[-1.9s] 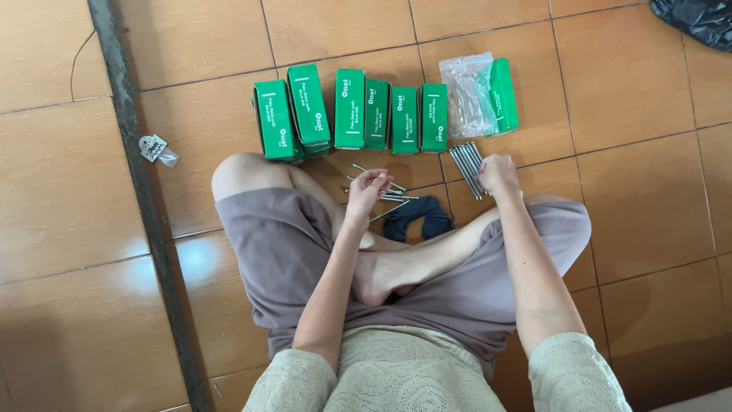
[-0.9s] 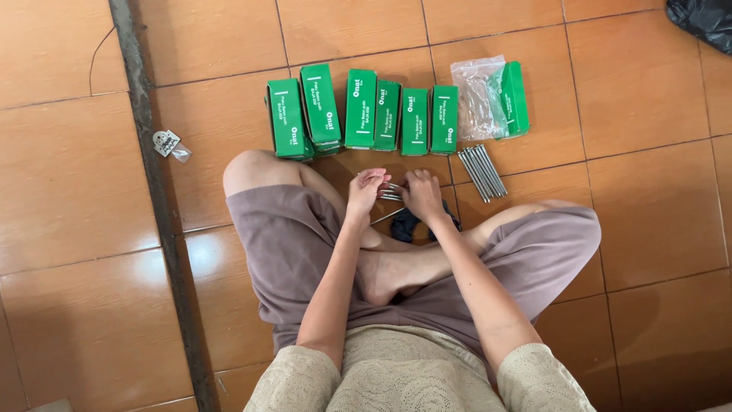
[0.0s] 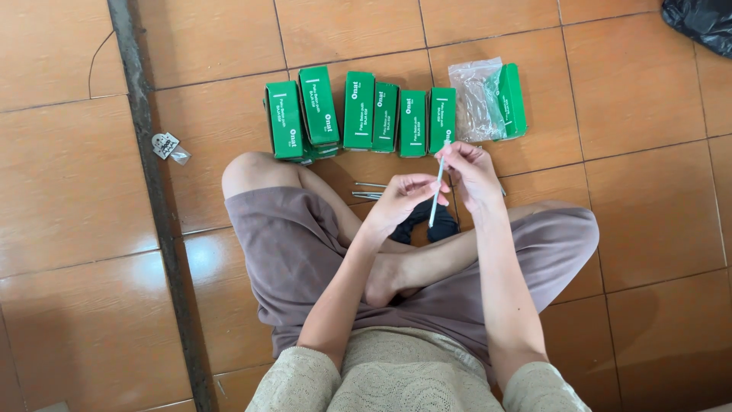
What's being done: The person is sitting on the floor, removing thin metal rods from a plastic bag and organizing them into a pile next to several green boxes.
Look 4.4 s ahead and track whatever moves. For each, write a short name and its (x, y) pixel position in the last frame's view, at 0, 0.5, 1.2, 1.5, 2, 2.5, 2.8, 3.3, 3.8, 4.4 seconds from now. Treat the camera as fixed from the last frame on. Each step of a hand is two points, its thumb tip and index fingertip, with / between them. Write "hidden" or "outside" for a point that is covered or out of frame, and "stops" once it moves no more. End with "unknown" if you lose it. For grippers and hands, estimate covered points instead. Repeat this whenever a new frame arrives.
long steel nail: (437, 191) (447, 194) (455, 186) (455, 179) (453, 177) (446, 190) (444, 178) (442, 176) (449, 172) (441, 154)
left hand: (441, 185)/(449, 184) (440, 194)/(452, 197) (449, 195)/(454, 192) (446, 181)/(446, 178) (440, 176)/(440, 180) (449, 193)/(450, 193) (447, 186)/(448, 192) (444, 182)/(444, 188) (453, 194)/(450, 197) (410, 177)/(412, 171)
right hand: (443, 146)/(443, 157) (461, 156)/(452, 170) (459, 183)/(452, 177) (457, 176)/(450, 173) (451, 175)/(447, 174) (453, 149)/(449, 159) (441, 144)/(430, 148) (437, 141)/(426, 146) (452, 131)/(457, 138) (463, 140)/(470, 140)

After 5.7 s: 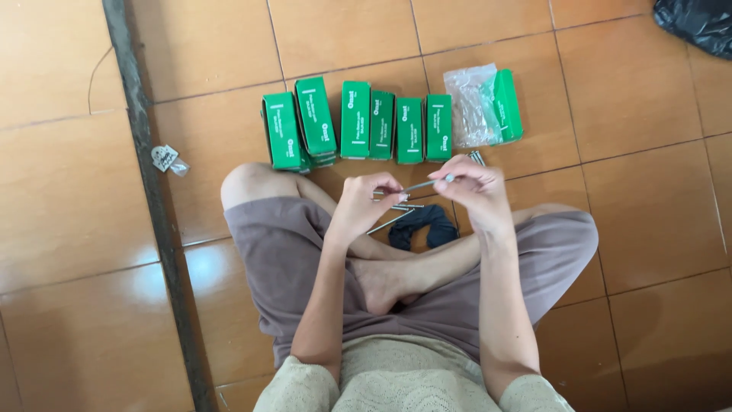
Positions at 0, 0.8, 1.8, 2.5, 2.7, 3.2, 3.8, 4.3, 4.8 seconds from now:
long steel nail: (422, 184) (414, 160) (389, 172) (394, 171) (394, 171) (399, 165) (415, 176) (387, 169) (478, 168)
left hand: (400, 200)/(400, 196) (412, 186)/(415, 183) (370, 152)/(377, 147) (371, 157)/(380, 147) (365, 156)/(374, 146) (401, 163)/(406, 153) (424, 178)/(428, 169) (381, 161)/(386, 154) (406, 178)/(405, 170)
right hand: (433, 186)/(436, 178) (406, 148)/(410, 148) (402, 189)/(400, 185) (411, 177)/(417, 182) (404, 180)/(412, 180) (421, 174)/(424, 168) (423, 173)/(427, 168) (409, 175)/(409, 175) (479, 166)/(479, 167)

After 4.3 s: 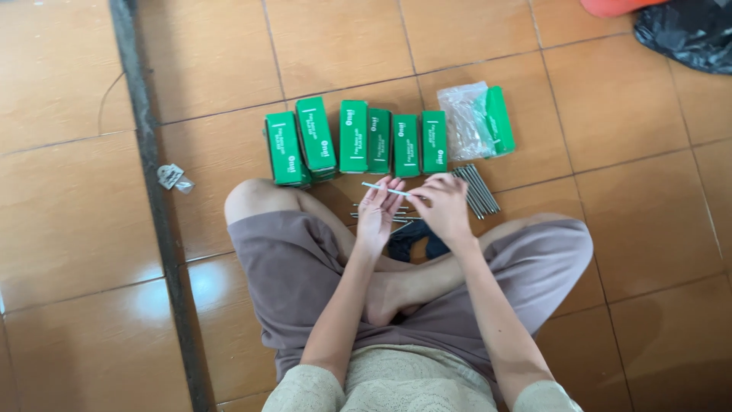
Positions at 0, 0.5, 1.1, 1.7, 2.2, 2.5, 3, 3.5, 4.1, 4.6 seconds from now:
long steel nail: (388, 190) (477, 187) (486, 190) stops
long steel nail: hidden hidden hidden (389, 209) (392, 209) (405, 196) (416, 194) stops
left hand: (382, 184)/(387, 177) (407, 199)/(406, 191) (391, 195)/(393, 191) (372, 195)/(375, 190) (381, 199)/(386, 191) (391, 203)/(395, 201) (401, 209)/(402, 205) (405, 217)/(402, 208) stops
right hand: (410, 196)/(410, 195) (478, 186)/(478, 187) (486, 190)/(481, 190) (407, 213)/(407, 204) (403, 214)/(406, 209) (417, 193)/(418, 192) (437, 175)/(436, 174) (419, 185)/(417, 177) stops

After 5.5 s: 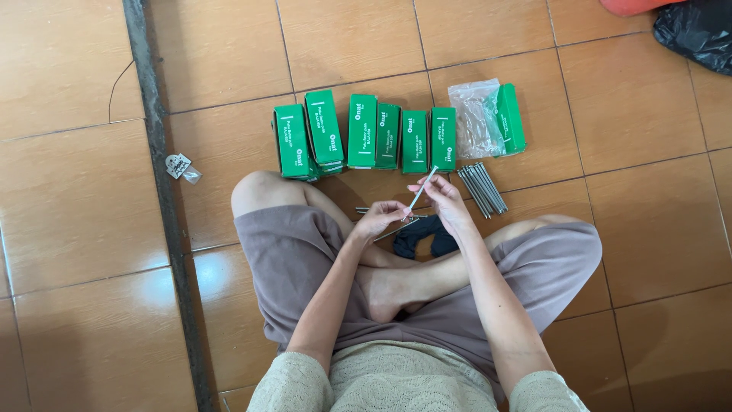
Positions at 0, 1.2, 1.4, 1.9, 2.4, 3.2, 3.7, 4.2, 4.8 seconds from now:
long steel nail: (421, 191) (417, 195) (414, 190) (422, 187) (415, 186) (425, 194) (403, 187) (404, 185) (418, 193)
left hand: (411, 212)/(412, 211) (411, 212)/(415, 215) (409, 207)/(412, 210) (413, 214)/(417, 214) (415, 198)/(413, 182) (426, 203)/(425, 198) (400, 185)/(402, 174) (379, 187)/(379, 185) (401, 210)/(400, 203)
right hand: (425, 183)/(420, 181) (416, 184)/(416, 182) (406, 195)/(405, 194) (411, 193)/(416, 196) (403, 205)/(412, 203) (421, 193)/(420, 192) (411, 197)/(414, 194) (428, 188)/(429, 183) (437, 181)/(440, 172)

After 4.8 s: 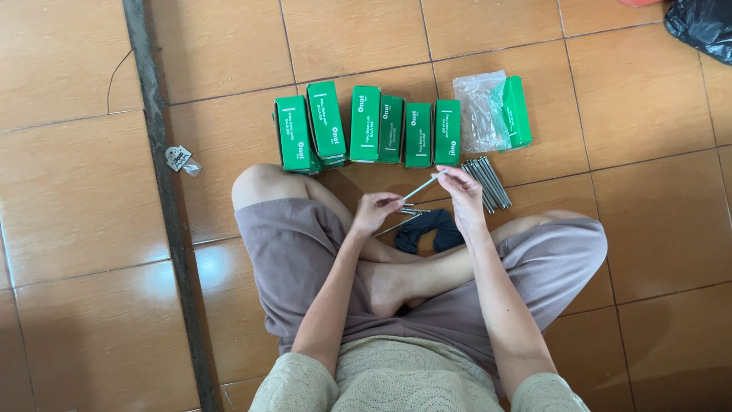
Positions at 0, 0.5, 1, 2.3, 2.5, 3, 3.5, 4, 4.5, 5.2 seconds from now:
long steel nail: (420, 188) (419, 186) (418, 185) (400, 185) (394, 191) (421, 199) (430, 206) (401, 187) (405, 193) (402, 196)
left hand: (403, 205)/(402, 198) (402, 201)/(399, 194) (395, 192)/(398, 198) (379, 178)/(377, 178) (391, 180)/(389, 180) (423, 203)/(420, 196) (426, 206)/(426, 199) (405, 186)/(401, 183) (408, 186)/(405, 183) (400, 185)/(402, 195)
right hand: (439, 176)/(442, 167) (446, 172)/(446, 169) (442, 171)/(444, 172) (421, 190)/(421, 184) (406, 210)/(406, 200) (411, 201)/(416, 196) (412, 200)/(418, 198) (407, 209)/(405, 202) (410, 208)/(408, 210) (416, 199)/(410, 205)

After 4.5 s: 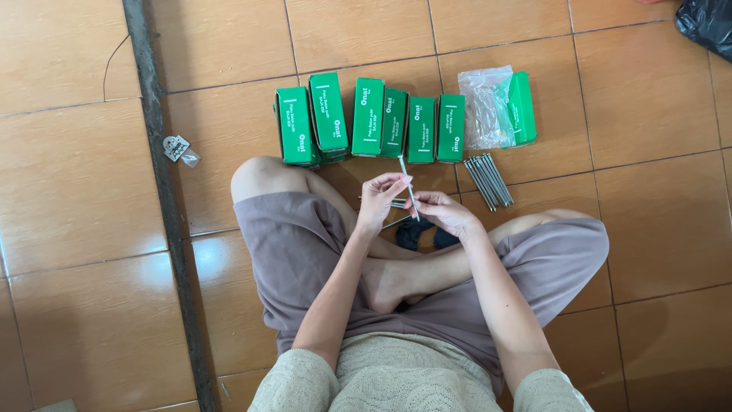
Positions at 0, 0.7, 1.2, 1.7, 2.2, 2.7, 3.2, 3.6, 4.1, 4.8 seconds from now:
long steel nail: (408, 188) (405, 190) (404, 191) (425, 184) (436, 191) (412, 184) (502, 178) (498, 175) (504, 174) hidden
long steel nail: hidden hidden hidden hidden hidden hidden (401, 197) (401, 197) (401, 197) (436, 181)
left hand: (411, 180)/(408, 177) (402, 179)/(404, 189) (401, 180)/(404, 185) (428, 186)/(426, 183) (436, 192)/(435, 190) (405, 169)/(405, 158) (394, 185)/(395, 185) (395, 188)/(395, 188) (385, 181)/(390, 179) (416, 198)/(421, 197)
right hand: (412, 203)/(409, 205) (418, 194)/(412, 199) (418, 195)/(412, 201) (426, 196)/(422, 202) (428, 196)/(429, 196) (426, 211)/(426, 201) (507, 187)/(507, 182) (507, 187)/(501, 187) (415, 214)/(418, 202) (440, 173)/(442, 168)

